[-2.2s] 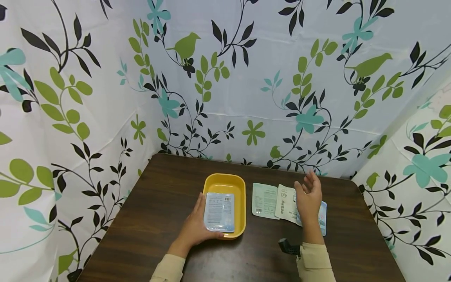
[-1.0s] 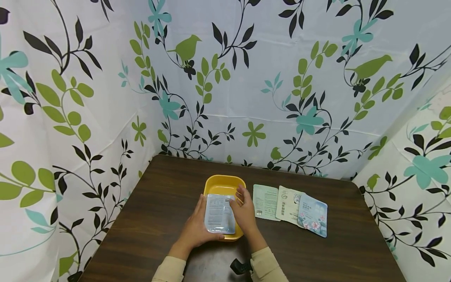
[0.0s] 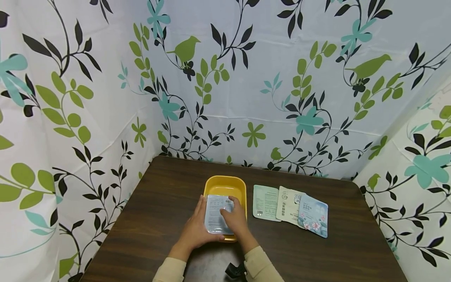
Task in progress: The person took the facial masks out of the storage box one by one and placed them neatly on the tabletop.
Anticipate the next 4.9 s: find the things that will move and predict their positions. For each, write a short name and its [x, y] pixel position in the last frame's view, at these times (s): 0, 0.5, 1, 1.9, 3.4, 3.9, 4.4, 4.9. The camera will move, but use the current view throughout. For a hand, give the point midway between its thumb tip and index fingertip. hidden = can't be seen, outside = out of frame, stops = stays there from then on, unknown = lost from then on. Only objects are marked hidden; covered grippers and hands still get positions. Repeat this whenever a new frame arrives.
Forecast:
light blue facial mask packet: [219, 215] [220, 214] [217, 211] [217, 209] [238, 184] [253, 183] [266, 197] [267, 216]
right hand: [222, 202] [222, 201] [221, 200] [221, 202] [243, 179] [260, 179] [273, 192] [273, 209]

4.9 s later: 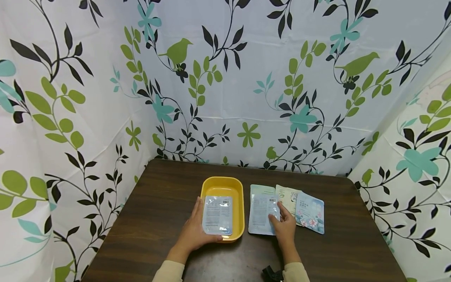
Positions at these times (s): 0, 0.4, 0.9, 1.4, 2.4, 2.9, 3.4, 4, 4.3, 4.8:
right hand: [270, 208] [269, 214] [266, 219] [266, 219] [269, 216] [276, 205] [272, 183] [236, 177] [219, 193] [216, 204]

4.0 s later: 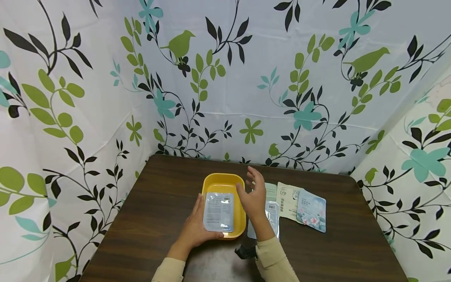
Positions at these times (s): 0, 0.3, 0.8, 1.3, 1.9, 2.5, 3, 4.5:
light blue facial mask packet: [218, 212] [218, 212] [217, 212] [217, 212] [216, 208] [215, 209] [216, 207] [251, 178]
right hand: [239, 175] [221, 190] [217, 201] [218, 203] [220, 199] [216, 200] [220, 199] [262, 174]

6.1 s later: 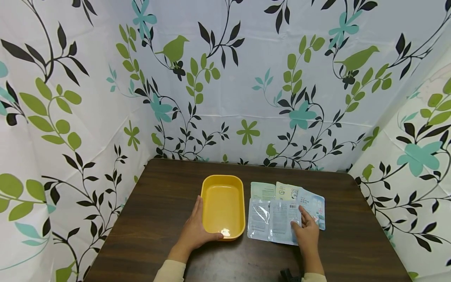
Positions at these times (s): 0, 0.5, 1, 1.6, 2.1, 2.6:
right hand: [292, 213] [291, 220] [288, 222] [289, 223] [289, 223] [297, 217]

